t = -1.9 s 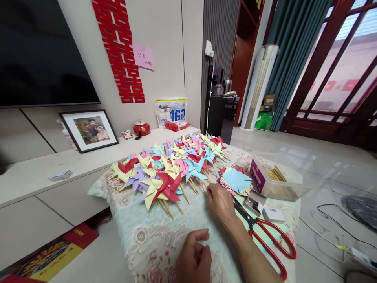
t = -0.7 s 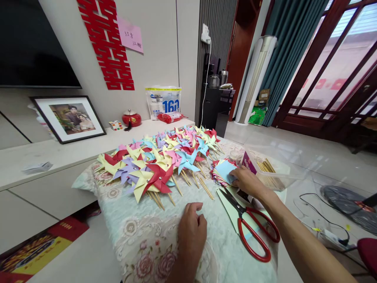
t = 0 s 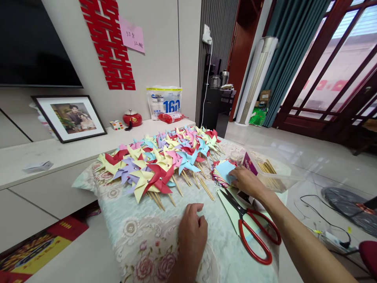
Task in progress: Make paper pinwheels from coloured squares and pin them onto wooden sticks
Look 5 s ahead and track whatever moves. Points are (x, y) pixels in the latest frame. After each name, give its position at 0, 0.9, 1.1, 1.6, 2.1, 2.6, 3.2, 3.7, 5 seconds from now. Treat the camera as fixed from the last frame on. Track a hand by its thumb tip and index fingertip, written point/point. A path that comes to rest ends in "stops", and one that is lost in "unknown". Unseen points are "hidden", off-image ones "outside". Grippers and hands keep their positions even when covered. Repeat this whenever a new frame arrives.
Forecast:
light blue paper square: (225, 171) (226, 171) (226, 171) (226, 167) (229, 164) (223, 177) (200, 228) (198, 240) (196, 237)
left hand: (197, 219)/(203, 208) (197, 219)/(202, 209) (197, 218)/(202, 208) (197, 219)/(203, 209) (197, 219)/(203, 208) (197, 219)/(203, 209) (183, 242)/(175, 215) (184, 259)/(194, 247) (185, 247)/(187, 237)
right hand: (235, 181)/(230, 179) (236, 175)/(236, 181) (237, 175)/(236, 181) (238, 170)/(235, 171) (239, 166)/(236, 165) (236, 178)/(234, 179) (219, 239)/(209, 240) (213, 258)/(203, 251) (206, 237)/(200, 217)

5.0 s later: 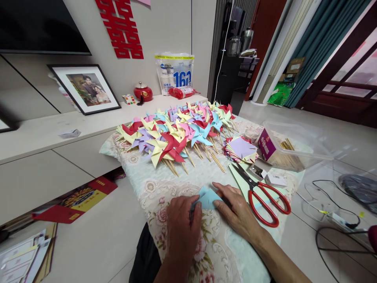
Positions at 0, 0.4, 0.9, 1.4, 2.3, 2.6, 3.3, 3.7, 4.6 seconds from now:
light blue paper square: (207, 198) (206, 199) (204, 199) (205, 200) (203, 199) (203, 200) (204, 203) (204, 203) (214, 214)
left hand: (197, 205)/(199, 198) (194, 204)/(197, 195) (192, 204)/(195, 197) (193, 205)/(200, 200) (195, 223)/(206, 210) (195, 224)/(206, 211) (196, 232)/(200, 216) (191, 233)/(199, 217) (206, 224)/(207, 214)
right hand: (216, 200)/(211, 184) (213, 198)/(211, 184) (214, 195)/(210, 184) (215, 198)/(209, 188) (218, 217)/(206, 209) (221, 218)/(208, 211) (231, 211)/(218, 202) (221, 202)/(217, 188) (230, 223)/(227, 203)

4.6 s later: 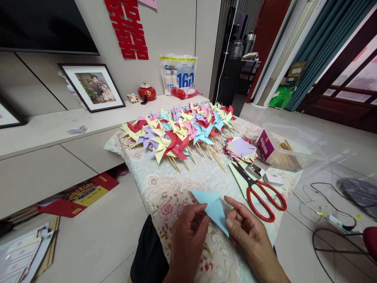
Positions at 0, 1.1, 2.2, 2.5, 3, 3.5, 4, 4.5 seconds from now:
left hand: (206, 216)/(207, 207) (204, 218)/(208, 223) (203, 221)/(212, 219) (205, 220)/(211, 218) (209, 233)/(211, 220) (214, 240)/(212, 221) (215, 243)/(213, 223) (209, 239)/(213, 223)
right hand: (229, 215)/(226, 198) (216, 218)/(217, 220) (215, 208)/(217, 212) (215, 208)/(216, 208) (218, 230)/(208, 225) (223, 234)/(212, 222) (231, 238)/(219, 222) (227, 213)/(220, 205)

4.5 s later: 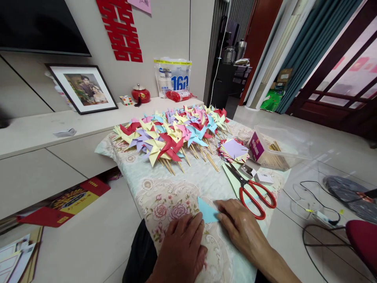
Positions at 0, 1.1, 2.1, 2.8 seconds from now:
light blue paper square: (207, 211) (208, 226) (213, 223) (204, 222)
left hand: (203, 239)/(206, 223) (201, 237)/(205, 221) (208, 228)/(207, 223) (202, 220)/(200, 223)
right hand: (221, 213)/(214, 206) (213, 223)/(206, 202) (216, 220)/(214, 200) (266, 205)/(258, 200)

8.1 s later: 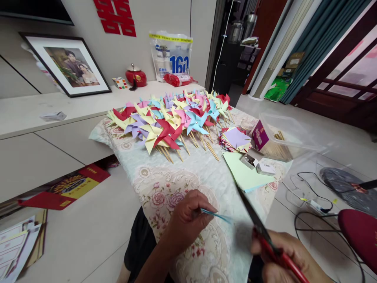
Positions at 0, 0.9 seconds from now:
left hand: (215, 214)/(215, 215) (206, 208)/(215, 195)

